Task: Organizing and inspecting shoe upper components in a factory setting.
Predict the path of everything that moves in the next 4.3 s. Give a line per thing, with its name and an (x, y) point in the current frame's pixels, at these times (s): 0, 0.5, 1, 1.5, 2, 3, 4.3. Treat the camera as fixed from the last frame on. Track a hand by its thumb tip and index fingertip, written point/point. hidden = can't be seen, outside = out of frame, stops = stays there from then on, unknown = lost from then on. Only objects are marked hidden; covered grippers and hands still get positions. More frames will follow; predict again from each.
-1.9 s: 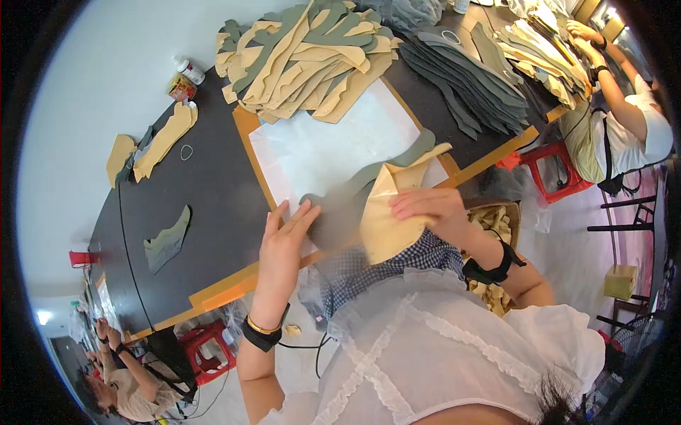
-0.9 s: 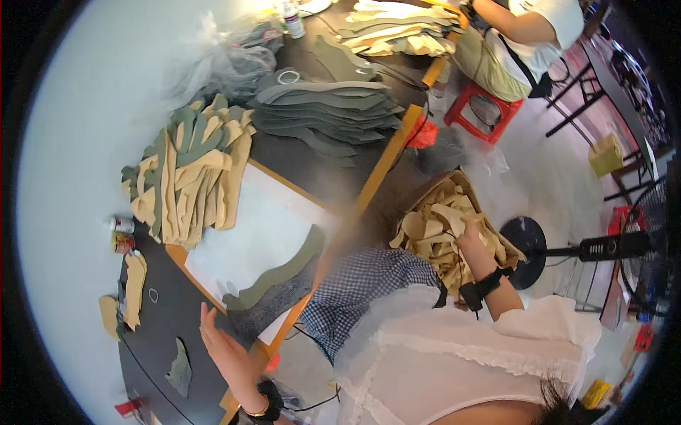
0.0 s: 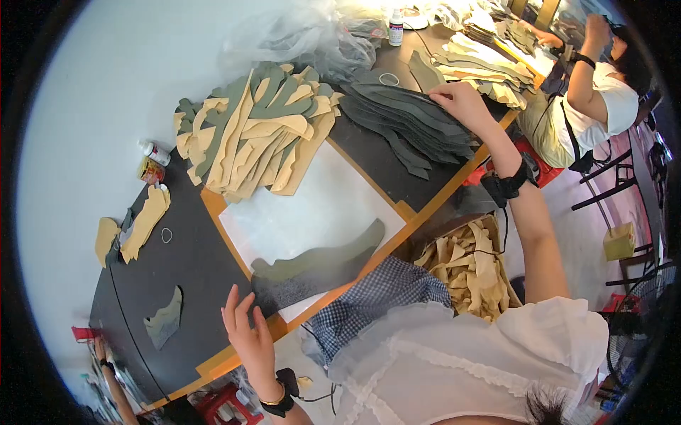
dark green wavy strip: (410, 101) (390, 131) (315, 240) (314, 279) (343, 339) (373, 396) (289, 275)
left hand: (253, 313)/(250, 299) (296, 290)/(284, 265) (300, 278)/(302, 272) (278, 282)/(274, 276) (297, 350)/(285, 343) (331, 398)/(318, 386) (275, 302)/(259, 299)
right hand: (433, 97)/(431, 95) (394, 130)/(385, 100) (331, 203)/(309, 191) (341, 258)/(327, 273) (372, 254)/(345, 253) (341, 250)/(317, 237) (289, 283)/(276, 274)

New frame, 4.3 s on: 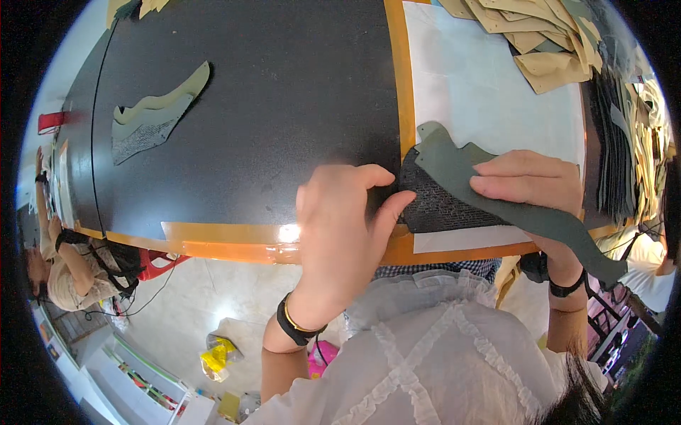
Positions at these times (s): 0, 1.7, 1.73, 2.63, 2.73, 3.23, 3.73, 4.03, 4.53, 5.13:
dark green wavy strip: (511, 207) (492, 192) (493, 192) (504, 190) (505, 194) (508, 185) (500, 186) (508, 190) (535, 202) (537, 208)
left hand: (404, 199)/(385, 179) (396, 206)/(388, 193) (396, 207)/(389, 193) (392, 205)/(410, 169) (389, 204)/(408, 169) (375, 200)/(398, 168) (349, 193)/(382, 158) (408, 158)/(425, 127) (538, 196)/(529, 184) (541, 197)/(529, 186)
right hand: (493, 214)/(481, 181) (470, 199)/(458, 178) (471, 198)/(458, 178) (469, 192)/(455, 175) (469, 191)/(454, 176) (577, 178)/(563, 156) (562, 203)/(559, 191) (561, 197)/(556, 186) (561, 198)/(558, 187) (561, 206)/(559, 197)

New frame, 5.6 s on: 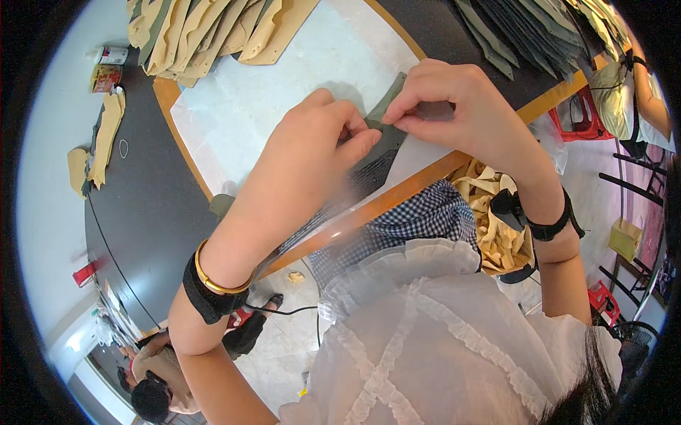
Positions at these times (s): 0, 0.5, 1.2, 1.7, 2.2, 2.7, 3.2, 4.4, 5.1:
olive and black mesh shoe panel: (353, 183) (353, 183) (353, 183) (353, 183) (353, 183) (353, 183) (353, 183) (353, 183) (311, 178)
dark green wavy strip: (375, 151) (379, 149) (383, 145) (383, 141) (370, 136) (364, 133) (362, 140) (376, 130) (317, 156)
left hand: (369, 137)/(349, 134) (368, 137)/(349, 135) (371, 136)/(352, 133) (372, 132)/(351, 129) (366, 125)/(346, 123) (364, 121)/(342, 115) (368, 126)/(347, 121) (370, 126)/(348, 119) (318, 204)/(300, 178)
right hand: (405, 125)/(396, 117) (406, 123)/(398, 118) (407, 124)/(398, 116) (405, 120)/(394, 115) (394, 108)/(389, 99) (392, 106)/(383, 100) (398, 117)/(389, 110) (399, 112)/(405, 90) (389, 135)/(357, 123)

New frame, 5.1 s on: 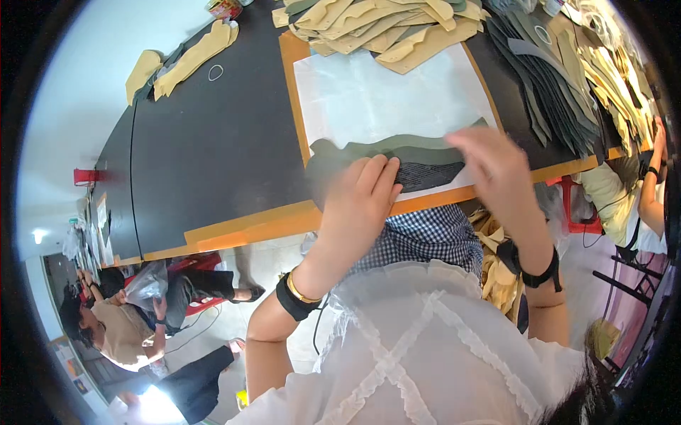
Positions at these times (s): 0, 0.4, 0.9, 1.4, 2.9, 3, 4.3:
olive and black mesh shoe panel: (406, 165) (391, 164) (365, 157) (251, 138) stops
dark green wavy strip: (406, 155) (393, 154) (367, 152) (252, 135) stops
left hand: (394, 190)/(393, 163) (386, 194)/(382, 162) (338, 183)/(327, 163) (226, 161)/(219, 143) (362, 151)/(364, 141) (358, 151)/(361, 141) (377, 137)/(385, 128)
right hand: (467, 158)/(453, 140) (432, 173)/(408, 156) (448, 155)/(435, 147) (386, 12)/(373, 7) (380, 191)/(377, 186) (382, 193)/(377, 187) (379, 170)/(366, 163)

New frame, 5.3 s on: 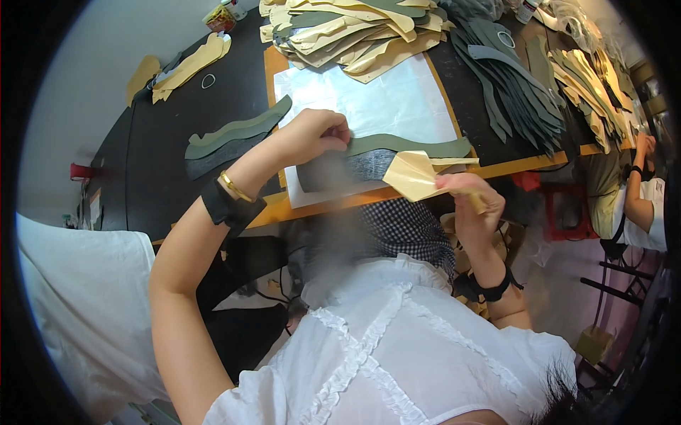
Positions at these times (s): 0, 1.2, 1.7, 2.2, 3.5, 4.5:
olive and black mesh shoe panel: (378, 155) (355, 185) stops
dark green wavy strip: hidden hidden (518, 87) (429, 145) (336, 152) (342, 156)
left hand: (341, 145)/(343, 140) (285, 189)/(285, 182) (321, 203)/(322, 196) (332, 165)/(319, 121) (311, 193)/(303, 180) (314, 193)/(304, 178)
right hand: (458, 189)/(448, 186) (537, 232)/(545, 236) (523, 77)/(525, 69) (423, 136)/(395, 129) (332, 153)/(340, 152) (339, 167)/(323, 148)

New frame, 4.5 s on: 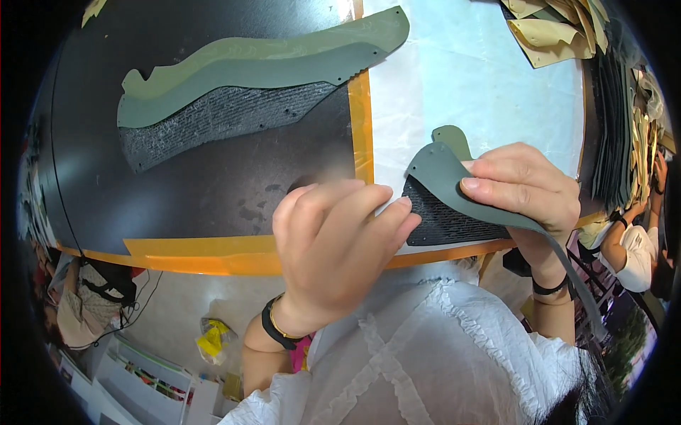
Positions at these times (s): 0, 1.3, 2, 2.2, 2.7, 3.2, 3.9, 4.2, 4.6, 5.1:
dark green wavy strip: (500, 216) (504, 204) (502, 207) (504, 212) (527, 222) (514, 188) (537, 205) (544, 209) stops
left hand: (399, 221)/(398, 204) (400, 221)/(400, 205) (405, 215)/(420, 176) (400, 216)/(418, 179) (365, 213)/(394, 169) (349, 208)/(394, 163) (546, 201)/(549, 190) (540, 204)/(533, 188) unknown
right hand: (477, 216)/(463, 175) (475, 208)/(468, 182) (480, 216)/(465, 182) (477, 212)/(465, 180) (534, 276)/(545, 247) (556, 210)/(556, 193) (561, 210)/(552, 194) (558, 211)/(557, 197) (553, 216)/(554, 204) (550, 217)/(552, 206)

